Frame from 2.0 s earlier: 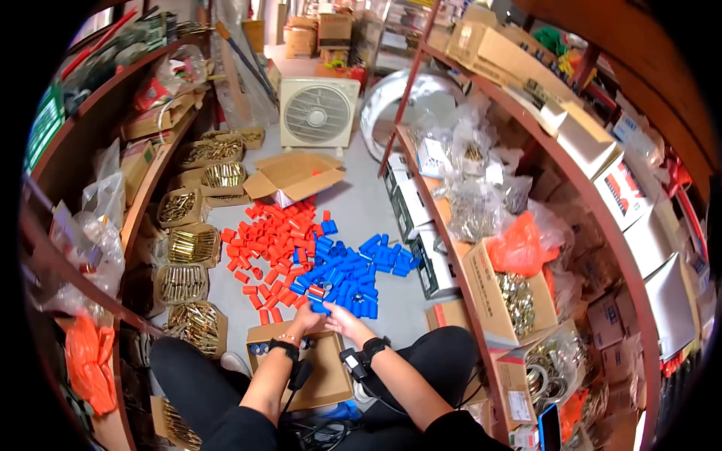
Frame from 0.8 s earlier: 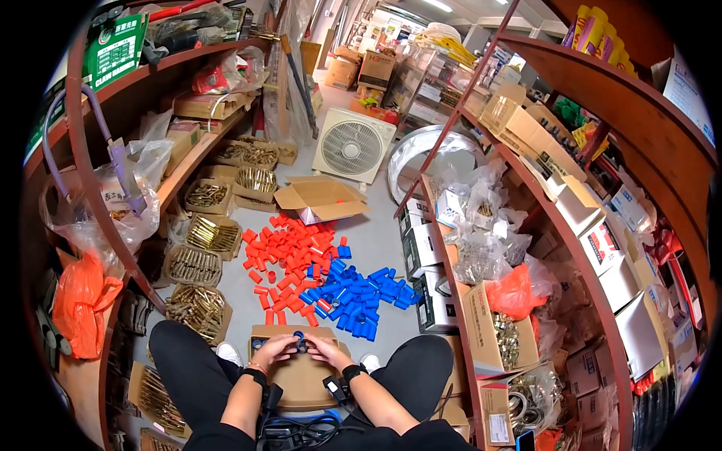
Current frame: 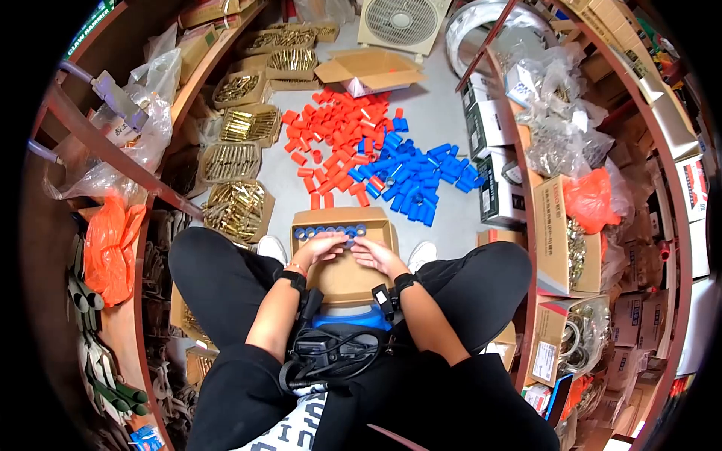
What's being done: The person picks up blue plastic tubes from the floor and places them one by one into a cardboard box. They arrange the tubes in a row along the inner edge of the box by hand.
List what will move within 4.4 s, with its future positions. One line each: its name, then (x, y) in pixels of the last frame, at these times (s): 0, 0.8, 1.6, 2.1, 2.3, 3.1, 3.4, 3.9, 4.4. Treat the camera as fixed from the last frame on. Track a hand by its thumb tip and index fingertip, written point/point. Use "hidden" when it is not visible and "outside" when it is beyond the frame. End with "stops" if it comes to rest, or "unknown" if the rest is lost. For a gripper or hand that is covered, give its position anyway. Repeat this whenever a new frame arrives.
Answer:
blue plastic tube: (350, 242) (373, 232) stops
left hand: (346, 237)/(347, 237) (330, 250)/(331, 253) (329, 248)/(329, 250) (329, 238)/(331, 241) (328, 231)/(329, 232) (301, 236)/(289, 234) (306, 240)/(299, 242) (308, 244)/(305, 247) (307, 243)/(305, 247)
right hand: (359, 238)/(355, 243) (372, 232)/(367, 237) (372, 234)/(368, 235) (371, 240)/(366, 241) (370, 238)/(364, 238) (387, 250)/(396, 249) (384, 259)/(395, 255) (380, 260)/(389, 259) (380, 261)/(388, 259)

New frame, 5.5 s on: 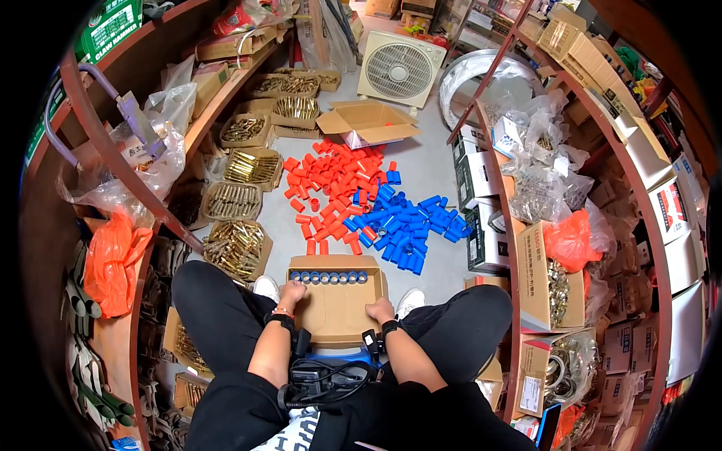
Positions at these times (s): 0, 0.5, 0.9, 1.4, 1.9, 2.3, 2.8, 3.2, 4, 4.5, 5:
right hand: (368, 309)/(382, 302) (368, 308)/(380, 303) (368, 308)/(381, 302) (370, 306)/(378, 304) (370, 305)/(380, 303) (372, 299)/(386, 296) (409, 269)/(390, 278) (382, 434)/(372, 408) (348, 438)/(348, 424) (307, 393)/(311, 385) (363, 339)/(367, 349)

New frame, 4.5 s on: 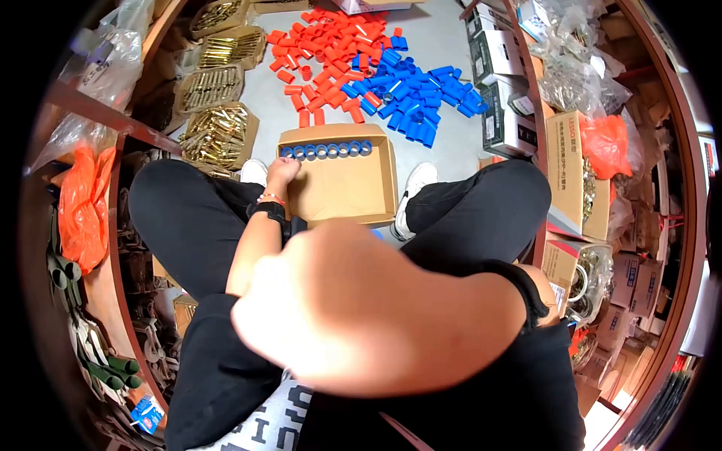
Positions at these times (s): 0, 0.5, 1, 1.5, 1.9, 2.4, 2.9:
left hand: (295, 164)/(293, 167) (294, 165)/(293, 167) (294, 166)/(292, 166) (292, 164)/(290, 166) (291, 163)/(288, 166) (301, 137)/(296, 131) (350, 101)/(349, 101)
right hand: (305, 330)/(310, 316) (388, 223)/(393, 239) (507, 165)/(506, 153) (505, 102)/(507, 95) (431, 96)/(421, 96) (405, 146)/(402, 147) (393, 115)/(387, 116)

